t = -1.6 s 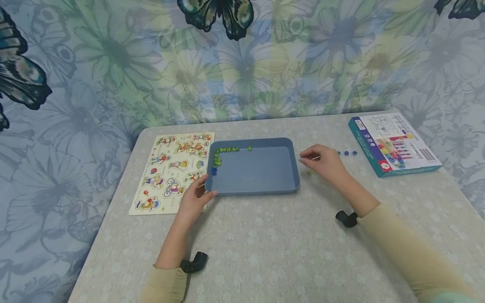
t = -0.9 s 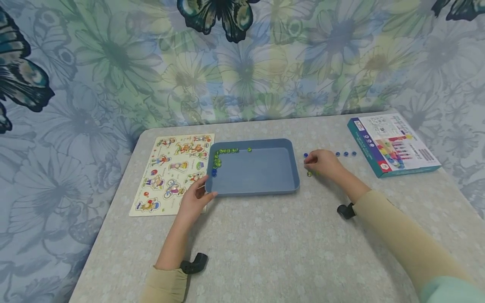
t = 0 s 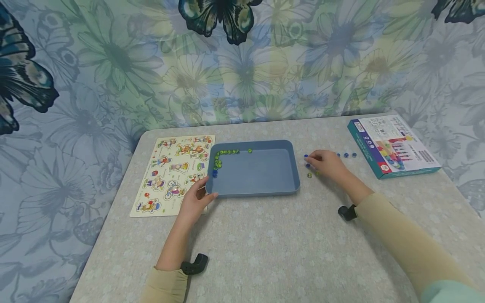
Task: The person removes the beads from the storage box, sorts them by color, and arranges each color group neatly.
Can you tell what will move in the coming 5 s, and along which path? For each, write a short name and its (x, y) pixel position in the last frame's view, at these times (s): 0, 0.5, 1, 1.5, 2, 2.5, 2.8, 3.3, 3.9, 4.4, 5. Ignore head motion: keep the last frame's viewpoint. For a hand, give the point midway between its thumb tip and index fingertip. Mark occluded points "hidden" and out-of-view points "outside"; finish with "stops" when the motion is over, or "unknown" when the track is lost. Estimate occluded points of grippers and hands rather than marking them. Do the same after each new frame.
blue glass bead: (215, 172) (215, 172) (215, 172) (215, 172) (215, 172) (214, 173) (214, 173) (221, 176) (254, 172) (288, 168) (317, 165)
right hand: (300, 160) (288, 149) (249, 165) (216, 174) (207, 173) (206, 177) (208, 177) (214, 177) (230, 188) (281, 170) (310, 166)

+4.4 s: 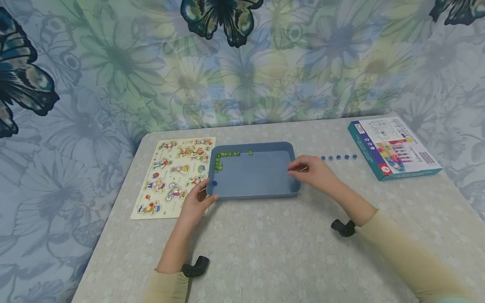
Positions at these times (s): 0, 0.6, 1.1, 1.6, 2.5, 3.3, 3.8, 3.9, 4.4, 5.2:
blue glass bead: (289, 170) (318, 166) stops
blue glass bead: (214, 183) (214, 183) (214, 183) (214, 183) (214, 183) (214, 183) (214, 183) (214, 183) (215, 184) (242, 179)
right hand: (281, 172) (310, 167) (309, 167) (308, 168) (309, 166) (247, 183) (218, 189) (213, 187) (209, 188) (235, 181)

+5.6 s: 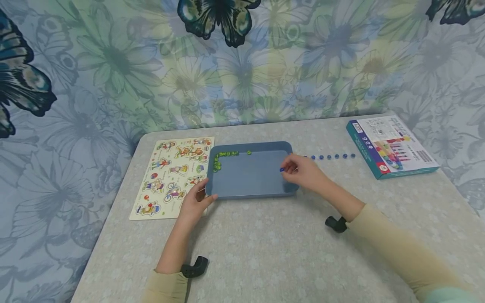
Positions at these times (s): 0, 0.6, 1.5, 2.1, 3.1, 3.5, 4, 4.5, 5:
blue glass bead: (282, 169) (326, 164) (323, 166) stops
right hand: (275, 172) (320, 166) (317, 167) (309, 152) (241, 153) (239, 154) (239, 156) (241, 157) (248, 156)

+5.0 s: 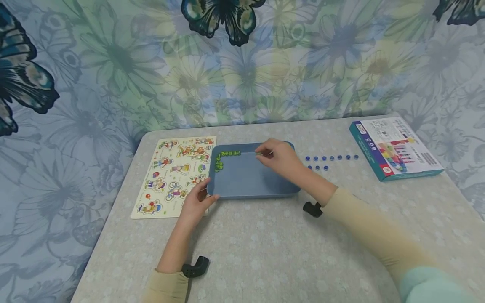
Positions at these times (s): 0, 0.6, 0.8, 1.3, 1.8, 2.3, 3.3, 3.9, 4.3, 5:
green glass bead: (258, 154) (332, 158) (336, 164) (333, 166) (332, 167) (326, 176) stops
right hand: (250, 156) (325, 157) (329, 164) (327, 167) (326, 168) (319, 176) (321, 169) (272, 161) (231, 169) (214, 169)

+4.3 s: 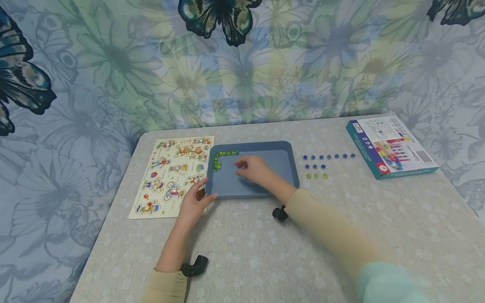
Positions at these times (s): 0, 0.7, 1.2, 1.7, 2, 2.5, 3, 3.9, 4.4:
green glass bead: hidden hidden (216, 170) (215, 173) (213, 176) (221, 179) (282, 149) (333, 174) (333, 175)
right hand: (229, 168) (212, 169) (207, 173) (208, 176) (208, 180) (217, 185) (274, 151) (326, 177) (326, 176)

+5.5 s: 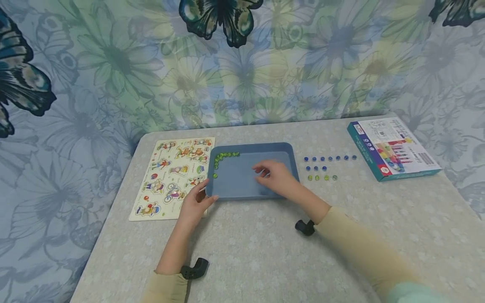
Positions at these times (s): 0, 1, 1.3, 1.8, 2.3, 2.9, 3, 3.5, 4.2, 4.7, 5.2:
green glass bead: (215, 176) (214, 177) (214, 179) (221, 180) (236, 175) (321, 163) (334, 166) (343, 176) stops
right hand: (248, 174) (207, 177) (207, 181) (213, 182) (230, 176) (314, 165) (326, 166) (337, 177) stops

